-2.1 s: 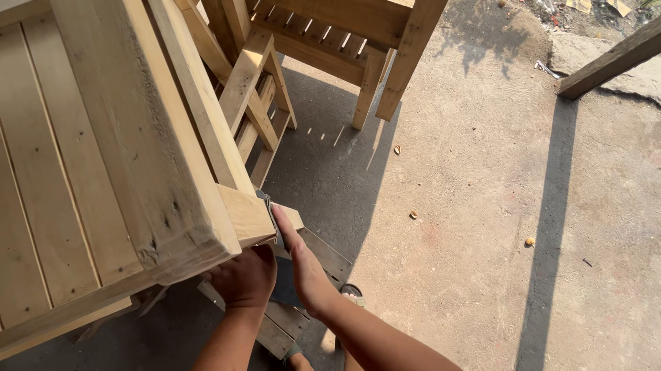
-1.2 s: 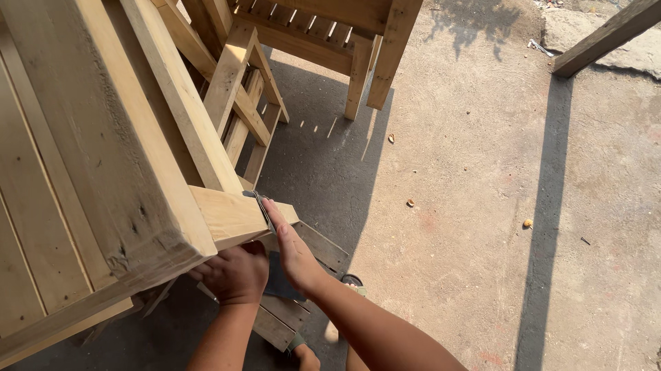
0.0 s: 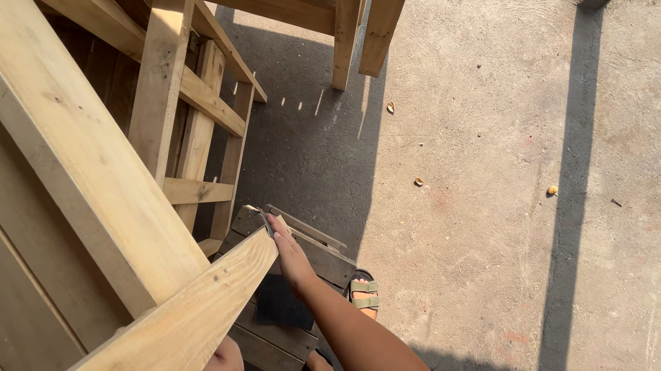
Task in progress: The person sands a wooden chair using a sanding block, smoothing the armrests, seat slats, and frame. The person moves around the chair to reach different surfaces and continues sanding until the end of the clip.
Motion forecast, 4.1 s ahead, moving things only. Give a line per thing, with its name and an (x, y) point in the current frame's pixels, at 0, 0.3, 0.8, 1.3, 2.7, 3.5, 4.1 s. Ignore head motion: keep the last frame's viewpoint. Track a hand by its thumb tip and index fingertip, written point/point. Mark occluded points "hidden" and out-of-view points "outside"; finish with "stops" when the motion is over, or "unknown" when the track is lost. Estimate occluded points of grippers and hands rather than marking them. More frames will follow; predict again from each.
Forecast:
dark folded sandpaper: (268, 223) (270, 221) (276, 217) hidden outside (105, 266) (184, 318)
left hand: (209, 302)/(169, 299) (209, 302)/(171, 297) (222, 291)/(194, 284) (243, 276)/(220, 266) (110, 182)/(184, 162) (183, 228)/(234, 204) outside/(207, 278)
right hand: (274, 229)/(264, 207) (269, 222)/(260, 207) (274, 201)/(261, 199) (243, 321)/(230, 250) (9, 338)/outside (93, 306)/(34, 209) (163, 354)/(140, 298)

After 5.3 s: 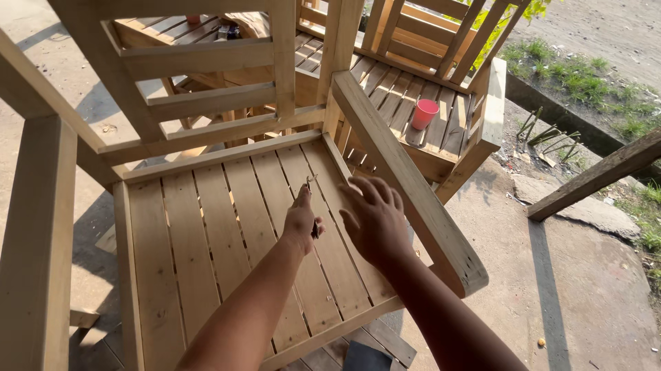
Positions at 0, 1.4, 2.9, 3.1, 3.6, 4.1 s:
dark folded sandpaper: (312, 209) (350, 120) (333, 105) (327, 85) (344, 106) (350, 112)
left hand: (305, 186)/(312, 189) (344, 118)/(349, 109) (334, 99)/(332, 86) (332, 96)/(334, 95) (340, 98)/(337, 88) (346, 109)/(345, 97)
right hand: (344, 217)/(345, 187) (375, 163)/(370, 120) (373, 171)/(365, 124) (377, 173)/(371, 127) (379, 169)/(375, 125) (379, 168)/(375, 123)

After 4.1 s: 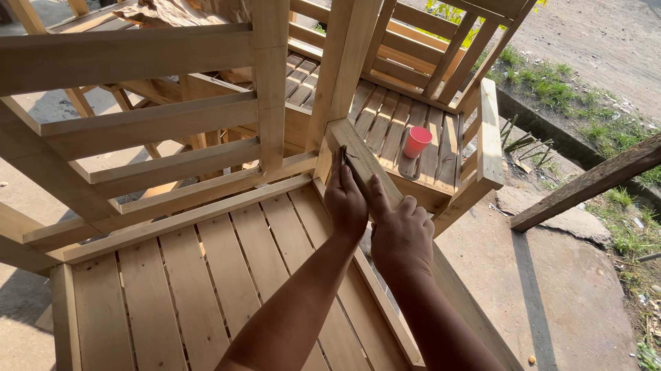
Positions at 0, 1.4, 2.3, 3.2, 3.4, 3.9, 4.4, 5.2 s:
dark folded sandpaper: (343, 159) (327, 131) (351, 163) (402, 229) (343, 138) (373, 179) (353, 174) (357, 163)
left hand: (340, 156)/(337, 140) (331, 143)/(331, 133) (360, 160)/(365, 152) (407, 235)/(413, 229) (348, 137)/(352, 138) (379, 191)/(379, 162) (363, 175)/(347, 153) (367, 179)/(362, 150)
right hand: (380, 224)/(373, 176) (378, 225)/(372, 176) (376, 220)/(400, 181) (415, 303)/(430, 265) (412, 302)/(431, 277) (389, 256)/(422, 227) (391, 260)/(428, 228) (390, 264)/(424, 231)

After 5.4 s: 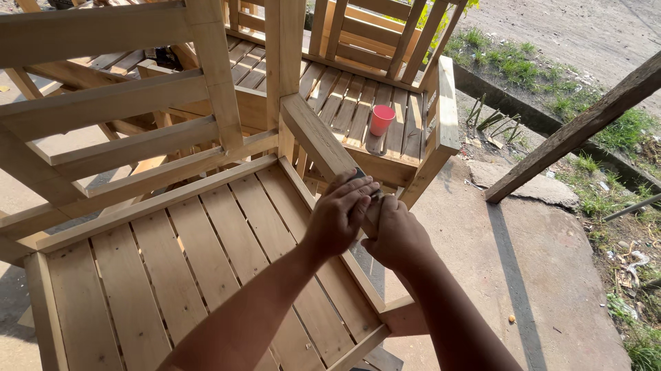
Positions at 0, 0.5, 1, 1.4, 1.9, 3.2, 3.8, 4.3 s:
dark folded sandpaper: (359, 182) (400, 240) (386, 227) (318, 143) (321, 197) (349, 229) (305, 177) (364, 286)
left hand: (363, 197)/(370, 186) (403, 259)/(409, 248) (394, 242)/(398, 233) (327, 147)/(330, 131) (331, 194)/(331, 188) (339, 208)/(362, 196) (286, 164)/(303, 155) (377, 308)/(387, 288)
right hand: (366, 236)/(386, 207) (406, 296)/(400, 243) (398, 292)/(395, 242) (389, 284)/(395, 241) (394, 264)/(409, 228) (385, 253)/(387, 215) (393, 264)/(387, 223) (349, 280)/(370, 253)

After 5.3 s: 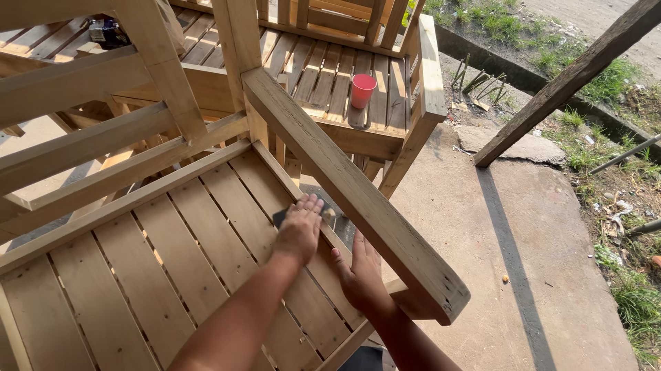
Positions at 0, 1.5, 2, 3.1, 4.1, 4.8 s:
dark folded sandpaper: (303, 213) (287, 200) (284, 197) (335, 141) (373, 199) (294, 115)
left hand: (320, 216)/(319, 198) (308, 197)/(310, 183) (306, 198)/(308, 183) (342, 177)/(349, 148) (380, 208)/(386, 195) (302, 115)/(303, 109)
right hand: (336, 252)/(360, 226) (337, 246)/(359, 231) (336, 249)/(358, 228) (385, 226)/(399, 200) (379, 249)/(429, 186) (378, 260)/(437, 193)

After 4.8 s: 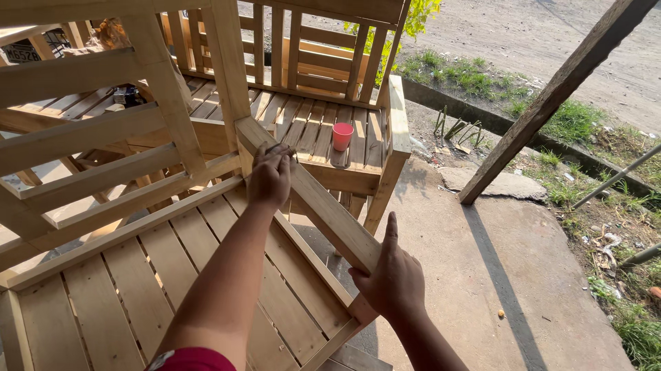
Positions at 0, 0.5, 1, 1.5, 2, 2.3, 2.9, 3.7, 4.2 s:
dark folded sandpaper: (279, 155) (338, 211) (285, 157) (384, 266) (344, 227) (383, 271) (380, 260) (377, 261) (369, 271)
left hand: (285, 154)/(287, 150) (342, 217)/(347, 208) (291, 161)/(297, 156) (388, 280)/(397, 267) (352, 234)/(357, 223) (392, 282)/(396, 267) stops
right hand: (352, 274)/(397, 212) (354, 272)/(381, 250) (381, 302)/(380, 255) (368, 299)/(364, 260) (360, 298)/(361, 251) (360, 288)/(357, 261) (352, 282)/(350, 266) (355, 274)/(353, 261) (356, 281)/(356, 256)

